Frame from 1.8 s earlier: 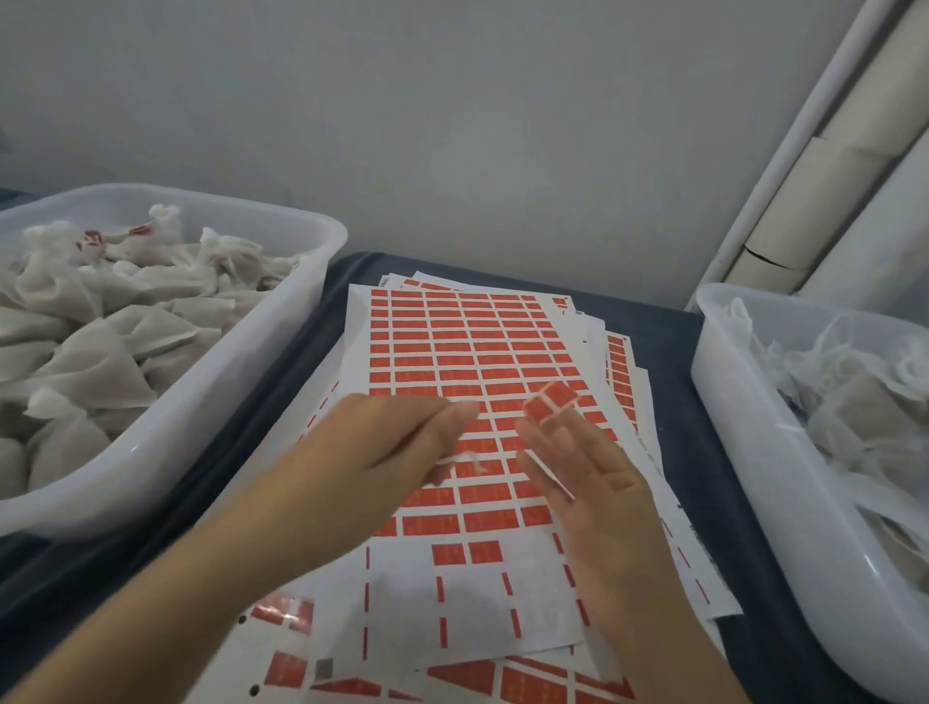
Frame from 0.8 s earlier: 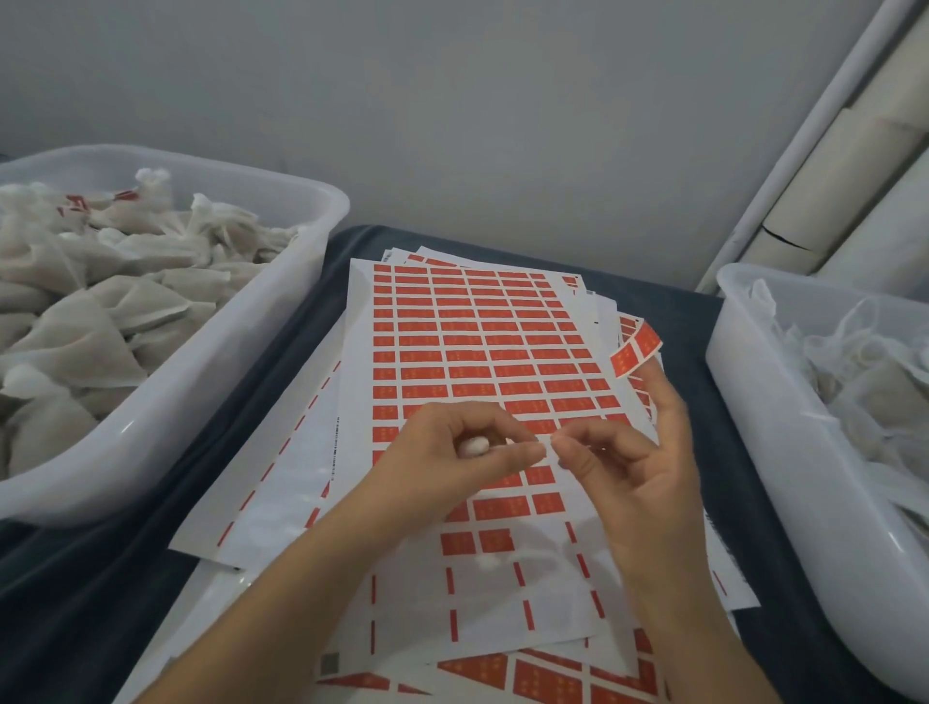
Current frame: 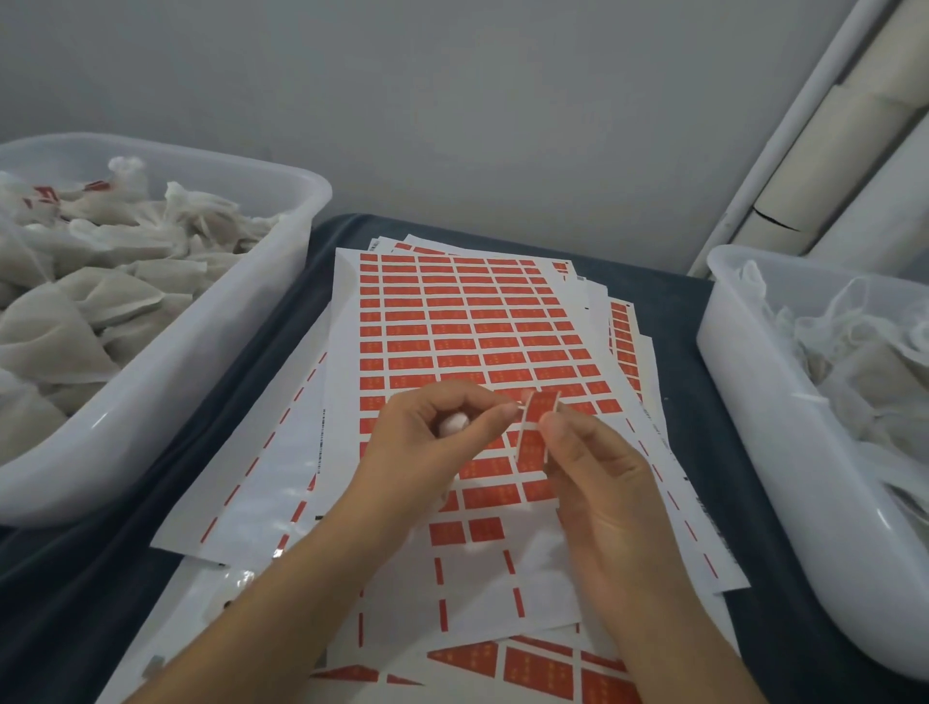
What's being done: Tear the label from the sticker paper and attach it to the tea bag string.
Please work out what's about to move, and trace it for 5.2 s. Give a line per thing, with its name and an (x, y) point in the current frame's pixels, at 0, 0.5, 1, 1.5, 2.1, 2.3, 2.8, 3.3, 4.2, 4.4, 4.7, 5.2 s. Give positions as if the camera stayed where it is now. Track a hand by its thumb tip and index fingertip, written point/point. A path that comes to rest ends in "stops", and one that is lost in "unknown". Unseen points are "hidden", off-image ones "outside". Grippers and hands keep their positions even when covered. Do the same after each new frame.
red two-part label: (536, 428) (541, 424) (543, 420) (509, 400) (512, 404) (524, 413) (520, 419) (528, 424) (536, 429) (540, 428) (542, 424) (535, 410)
white tea bag: (447, 443) (449, 452) (451, 478) (434, 490) (434, 511) (436, 513) (430, 497) (441, 489) hidden hidden hidden (464, 521)
left hand: (519, 407)/(524, 412) (525, 411)/(525, 414) (534, 414)/(537, 423) (506, 399)/(507, 422) (508, 408)/(485, 440) (516, 417)/(497, 451) (519, 416)/(509, 443) (526, 426)/(525, 444) (539, 445)/(542, 410) (536, 444)/(539, 411) (545, 432)/(557, 407) (531, 417)/(550, 418)
right hand: (544, 434)/(520, 398) (551, 430)/(534, 399) (556, 427)/(540, 402) (592, 397)/(604, 341) (555, 445)/(532, 405) (560, 422)/(533, 414) (581, 407)/(555, 384) (536, 430)/(523, 422) (557, 427)/(545, 431) (556, 427)/(554, 427) (573, 411)/(570, 406) (553, 428)/(547, 410)

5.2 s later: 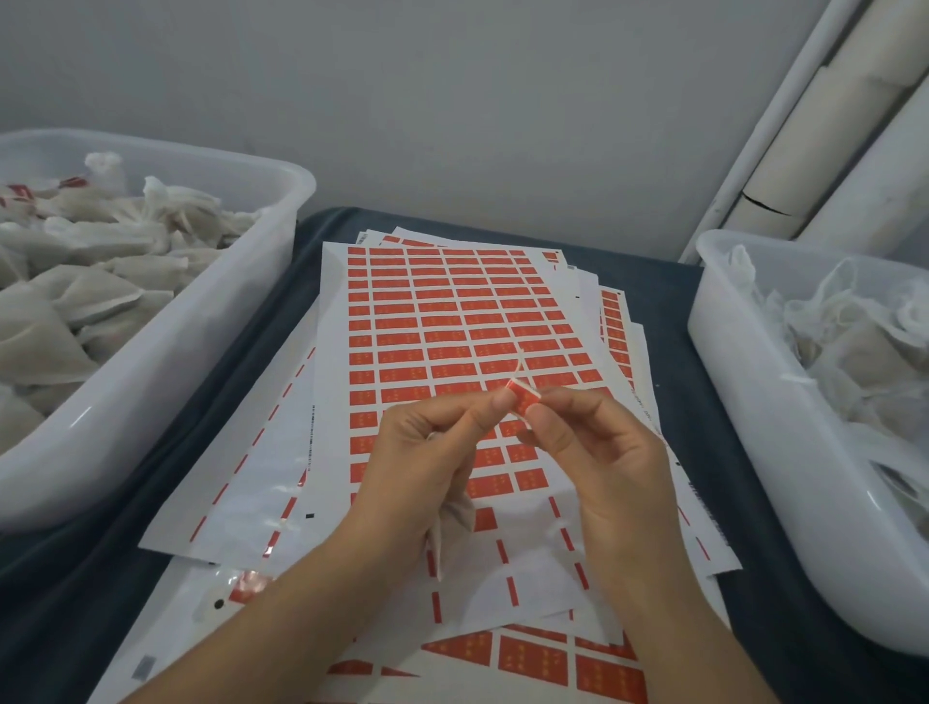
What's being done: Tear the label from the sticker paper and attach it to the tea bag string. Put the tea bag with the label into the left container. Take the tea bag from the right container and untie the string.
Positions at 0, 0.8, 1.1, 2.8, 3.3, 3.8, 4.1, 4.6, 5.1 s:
white tea bag: (453, 511) (453, 517) (453, 518) hidden (101, 247) stops
white tea bag: hidden hidden hidden hidden (882, 425) (876, 381) (738, 383) (499, 468) (485, 516)
right hand: (541, 416)/(535, 398) (542, 418)/(535, 401) (543, 421)/(534, 403) (815, 455)/(817, 407) (863, 434)/(866, 419) (920, 336)/(920, 352) (729, 305)/(723, 327) (498, 413)/(510, 400) (542, 409)/(521, 402)

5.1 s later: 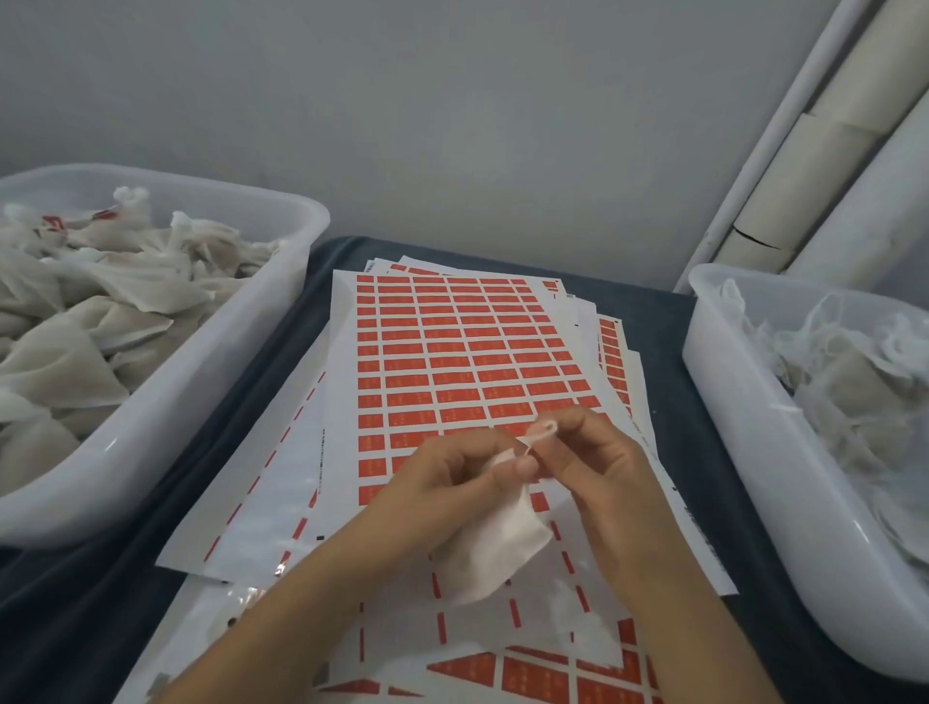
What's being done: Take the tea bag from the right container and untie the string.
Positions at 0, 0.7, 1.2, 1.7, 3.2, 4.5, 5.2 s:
white tea bag: (491, 537) (533, 469) (475, 456) (496, 489) (515, 484) (519, 468) (512, 491)
left hand: (550, 451)/(566, 467) (529, 430)/(588, 514) (473, 421)/(496, 424) (519, 510)/(507, 529) (500, 444)/(498, 400) (509, 438)/(506, 453) (428, 370)/(447, 373)
right hand: (544, 436)/(524, 428) (612, 407)/(586, 403) (470, 492)/(455, 489) (503, 452)/(489, 450) (515, 456)/(496, 447) (523, 443)/(497, 426) (513, 452)/(501, 409)

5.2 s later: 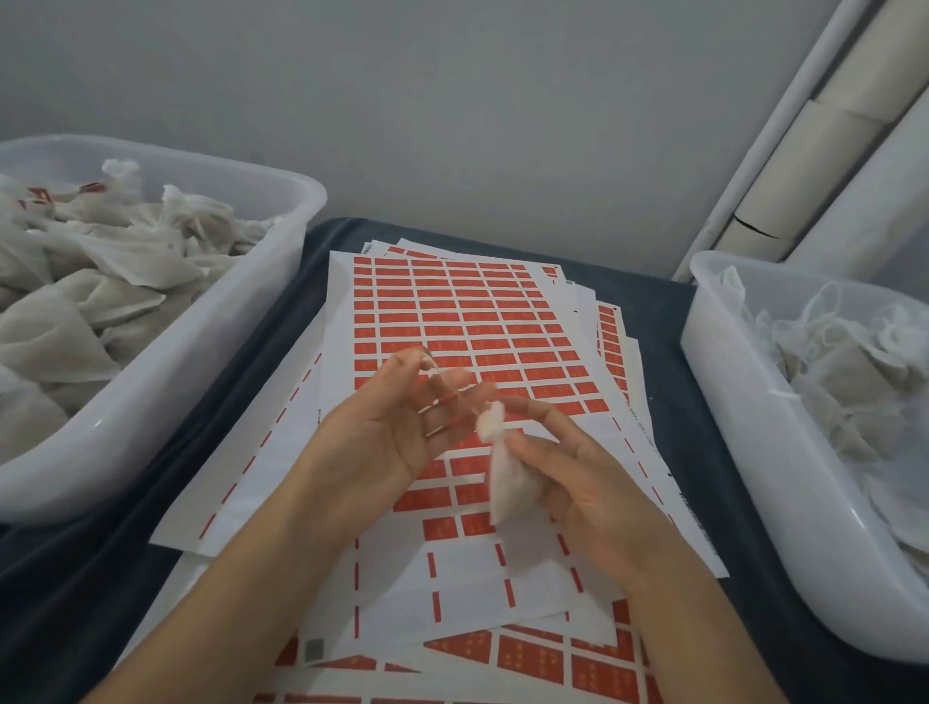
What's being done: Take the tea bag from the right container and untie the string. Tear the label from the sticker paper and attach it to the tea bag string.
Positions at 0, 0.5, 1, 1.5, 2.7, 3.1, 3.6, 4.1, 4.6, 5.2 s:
white tea bag: (511, 472) (319, 515) (304, 541) (361, 575) hidden hidden hidden (472, 496) (470, 492) (439, 492)
red two-part label: (459, 525) (459, 525) (459, 525) (455, 471) (460, 491) (514, 432) (541, 383) (575, 352) (565, 355) (594, 391)
sheet of red stickers: (467, 412) (467, 412) (475, 422) (476, 416) (475, 427) (454, 413) (446, 405) stops
left hand: (428, 350)/(446, 354) (359, 496)/(365, 479) (300, 511)/(327, 525) (417, 469)/(447, 453) (392, 517)/(400, 473) (368, 517)/(377, 477) unknown
right hand: (513, 433)/(501, 391) (415, 629)/(400, 489) (428, 543)/(418, 484) (432, 527)/(425, 451) (455, 506)/(446, 500) (538, 418)/(522, 416) (566, 401)/(545, 384) (602, 388)/(564, 346) (529, 423)/(562, 359) (598, 383)/(575, 377)

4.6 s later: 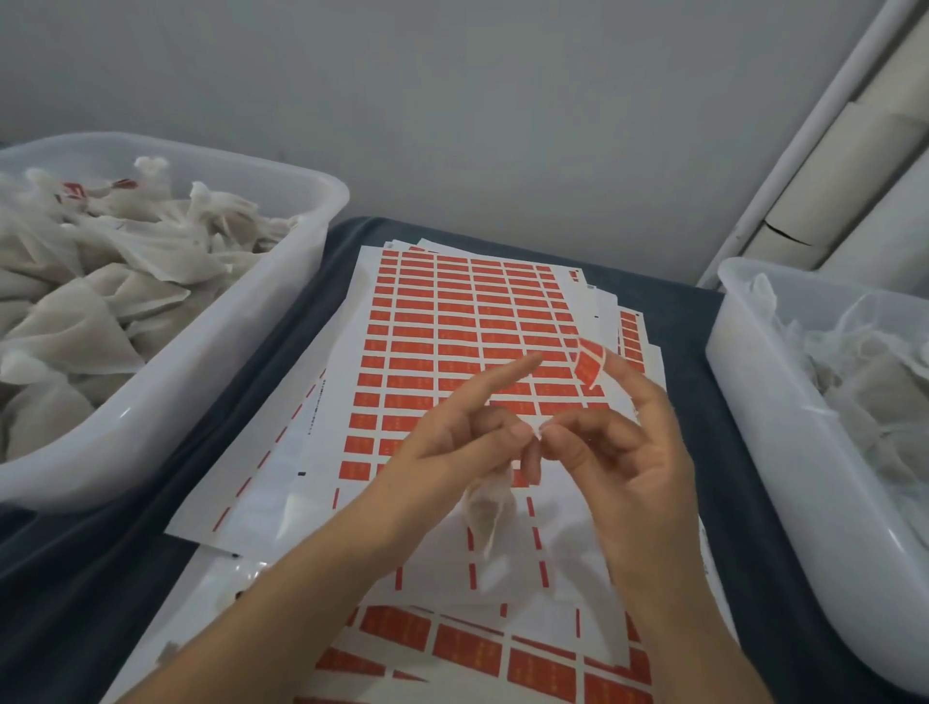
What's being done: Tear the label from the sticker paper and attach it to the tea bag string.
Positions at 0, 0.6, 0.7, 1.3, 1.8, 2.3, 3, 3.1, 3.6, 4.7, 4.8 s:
white tea bag: (486, 501) (455, 499) (457, 502) (474, 508) (474, 511) (469, 505) (459, 514) (462, 517) (461, 512) hidden hidden
red two-part label: (588, 363) (617, 401) (573, 425) (549, 423) (544, 423) (532, 420) (529, 426) (537, 433) (530, 429) (539, 436) (535, 437)
left hand: (537, 424)/(556, 363) (515, 415)/(530, 420) (518, 416)/(530, 429) (530, 432)/(541, 437) (533, 436)/(555, 432) (527, 431)/(532, 437) (527, 433)/(528, 454) (534, 441)/(532, 458) (525, 436)/(525, 445) (530, 453)/(541, 417) (549, 448)/(550, 409)
right hand: (549, 432)/(585, 367) (622, 393)/(598, 386) (583, 409)/(548, 402) (566, 432)/(548, 397) (558, 431)/(549, 404) (554, 424)/(549, 396) (560, 428)/(546, 419) (567, 428)/(555, 420) (559, 426)/(547, 415) (557, 427)/(583, 373) (593, 402)/(613, 362)

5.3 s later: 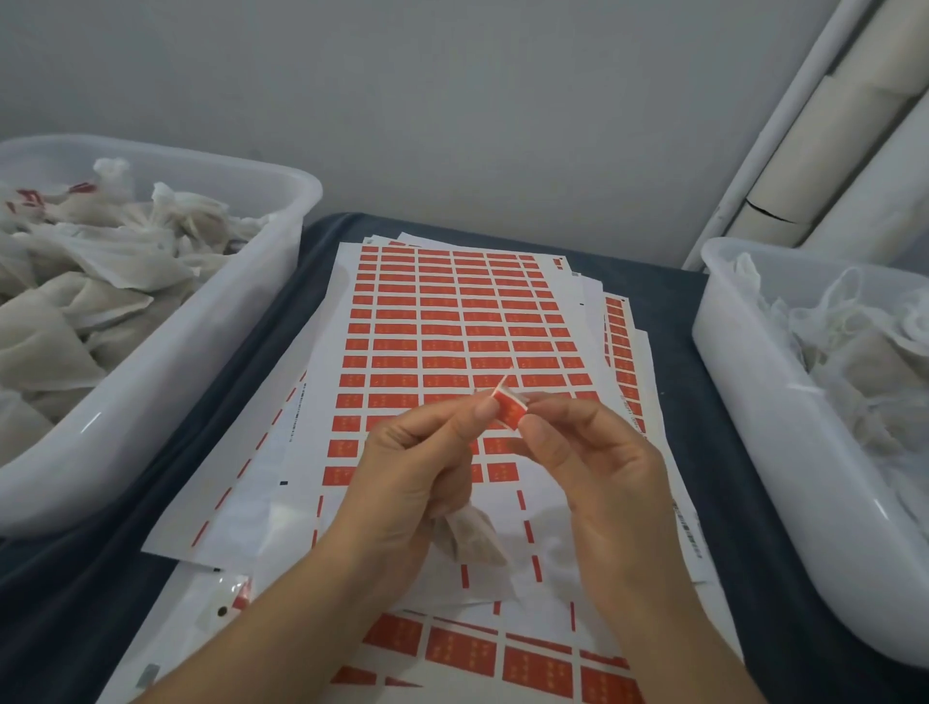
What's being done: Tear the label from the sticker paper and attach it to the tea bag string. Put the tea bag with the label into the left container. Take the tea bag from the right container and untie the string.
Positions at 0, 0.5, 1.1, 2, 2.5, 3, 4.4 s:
white tea bag: (470, 534) (476, 543) (465, 519) hidden hidden (116, 259) (116, 259)
red two-part label: (508, 408) (514, 414) (470, 396) (266, 293) (163, 242) stops
white tea bag: hidden hidden hidden hidden hidden (874, 437) (909, 349)
left hand: (494, 413)/(516, 411) (499, 421)/(521, 414) (464, 394)/(472, 414) unknown
right hand: (538, 433)/(521, 411) (536, 430)/(525, 417) (551, 415)/(578, 417) (624, 376)/(638, 356) (828, 472)/(832, 455) (835, 458)/(848, 449) outside

